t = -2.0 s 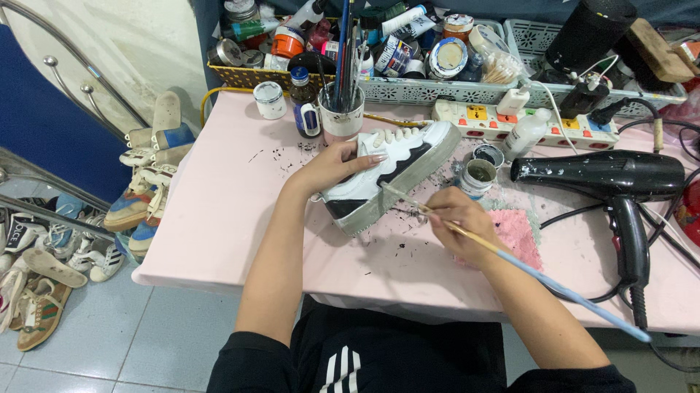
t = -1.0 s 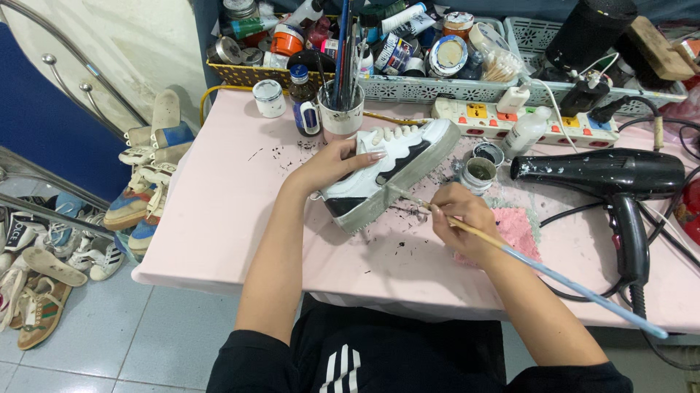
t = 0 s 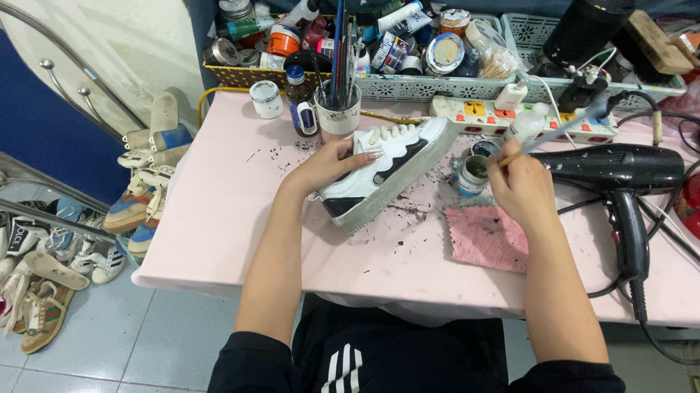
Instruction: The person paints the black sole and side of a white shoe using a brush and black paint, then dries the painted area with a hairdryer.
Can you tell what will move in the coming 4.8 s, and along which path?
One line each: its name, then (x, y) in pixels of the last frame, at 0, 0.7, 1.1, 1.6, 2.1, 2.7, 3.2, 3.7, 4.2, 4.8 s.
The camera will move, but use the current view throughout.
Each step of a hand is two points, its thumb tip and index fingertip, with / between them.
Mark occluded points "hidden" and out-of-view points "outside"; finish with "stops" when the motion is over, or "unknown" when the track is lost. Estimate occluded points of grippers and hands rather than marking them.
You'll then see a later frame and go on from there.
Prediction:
long wooden paintbrush with blue end: (541, 140) (569, 228) (520, 240) (524, 220) (521, 232) (506, 239) stops
right hand: (492, 160)/(503, 159) (500, 186)/(510, 189) (434, 202)/(447, 202) (444, 188)/(457, 191) (441, 195)/(453, 198) (432, 196)/(441, 203) (435, 196)/(445, 204) stops

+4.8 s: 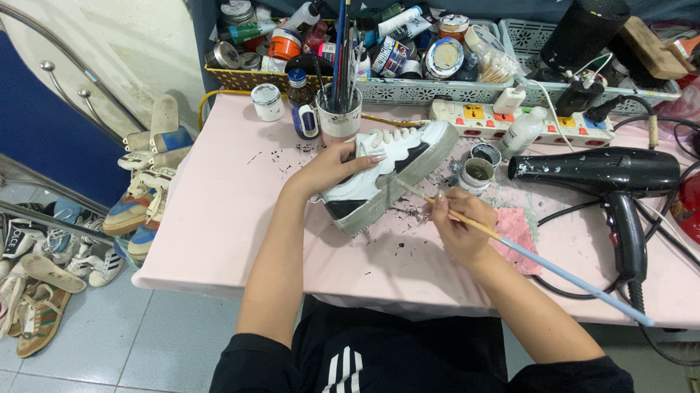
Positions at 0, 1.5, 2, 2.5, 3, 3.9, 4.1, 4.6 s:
long wooden paintbrush with blue end: (510, 245) (505, 243) (516, 232) (527, 227) (576, 210) (584, 164) (578, 220) (514, 242)
right hand: (437, 197)/(450, 205) (439, 192)/(446, 203) (450, 187)/(454, 192) (460, 178)/(467, 184) (501, 171)/(509, 178) (525, 151)/(530, 161) (505, 177)/(517, 181) (442, 197)/(446, 205)

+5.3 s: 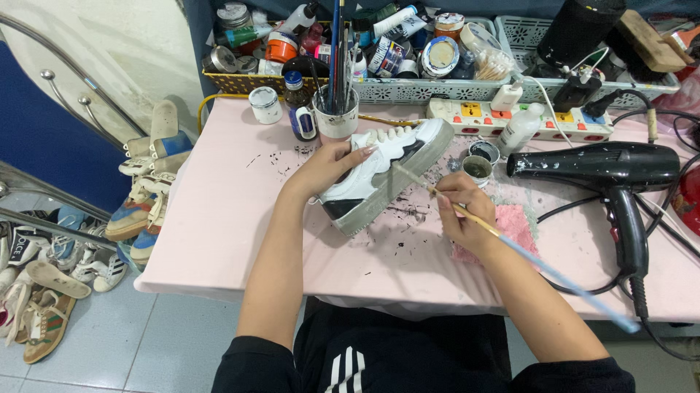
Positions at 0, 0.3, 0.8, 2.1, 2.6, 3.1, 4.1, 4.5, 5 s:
long wooden paintbrush with blue end: (506, 240) (505, 235) (514, 234) (528, 221) (522, 221) (542, 201) (526, 217) (520, 230) (506, 237)
right hand: (437, 194)/(444, 196) (439, 194)/(448, 195) (437, 192)/(448, 193) (456, 178)/(466, 186) (454, 178)/(465, 187) (462, 171)/(472, 178) (455, 175)/(464, 187) (451, 183)/(462, 190) (439, 191)/(452, 191)

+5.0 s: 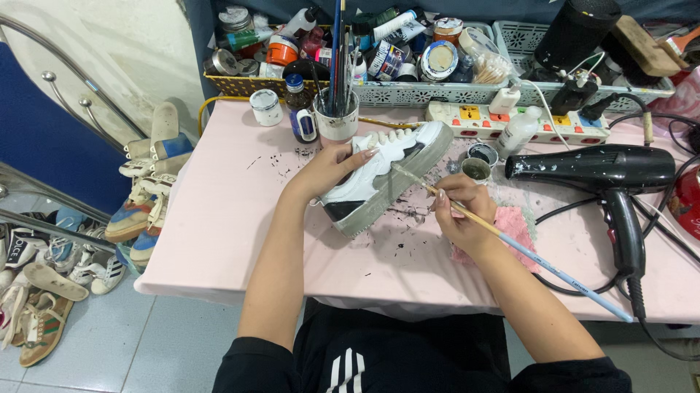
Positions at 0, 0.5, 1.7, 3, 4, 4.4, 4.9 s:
long wooden paintbrush with blue end: (505, 238) (507, 237) (521, 226) (538, 211) (590, 200) (511, 239) (518, 237)
left hand: (371, 155)/(365, 168) (370, 156)/(368, 164) (371, 156)/(366, 167) (370, 154)/(365, 169) (356, 167)/(351, 177) (355, 166)/(357, 172) (356, 167)/(359, 172)
right hand: (440, 192)/(453, 192) (442, 190)/(454, 192) (457, 176)/(469, 180) (454, 183)/(464, 185) (524, 164)/(530, 176) (440, 195)/(452, 196) (443, 195)/(456, 197)

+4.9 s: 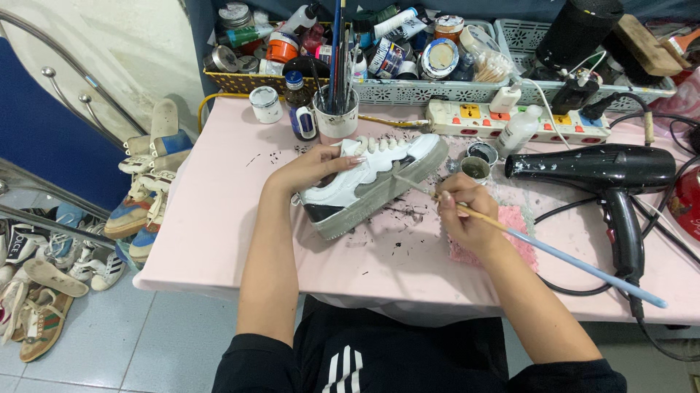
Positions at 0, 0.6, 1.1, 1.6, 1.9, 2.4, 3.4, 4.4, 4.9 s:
long wooden paintbrush with blue end: (516, 234) (510, 234) (514, 235) (512, 240) (505, 241) (524, 213) (529, 223) (535, 213) (534, 215)
right hand: (441, 192)/(454, 194) (441, 191)/(452, 192) (443, 190)/(454, 194) (444, 193)/(457, 194) (435, 198)/(447, 199) (444, 189)/(457, 194) (469, 175)/(479, 180) (459, 176)/(469, 183) (459, 174)/(470, 183)

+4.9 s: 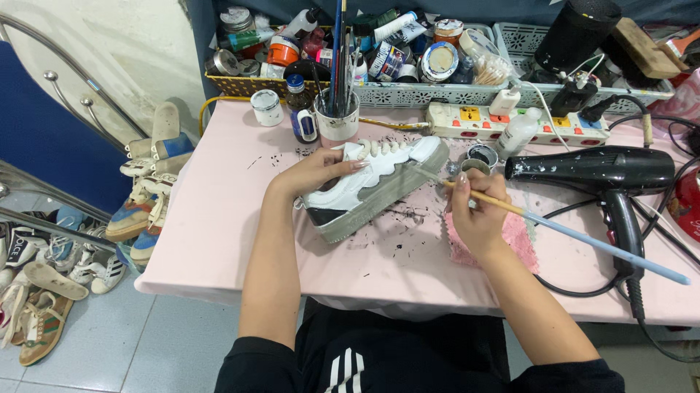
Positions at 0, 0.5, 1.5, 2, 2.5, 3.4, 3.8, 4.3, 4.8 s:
white and black sneaker with gray sole: (376, 186) (375, 185) (376, 186) (376, 187) (377, 187) (378, 187) (387, 165) stops
long wooden paintbrush with blue end: (535, 217) (503, 241) (541, 217) (544, 218) (538, 221) (543, 228) (587, 215) (548, 157) (592, 170)
left hand: (358, 167)/(359, 174) (358, 166)/(358, 174) (358, 168)/(359, 173) (358, 169)/(359, 174) (359, 169)/(355, 178) (358, 166)/(359, 176) (360, 145)/(369, 153) (373, 147)/(379, 157) (374, 148)/(383, 151)
right hand: (460, 177)/(471, 186) (442, 188)/(449, 198) (472, 173)/(482, 184) (469, 169)/(479, 182) (477, 171)/(485, 182) (469, 190)/(476, 191) (524, 174)/(529, 177) (494, 162)/(503, 165) (526, 152)/(529, 160)

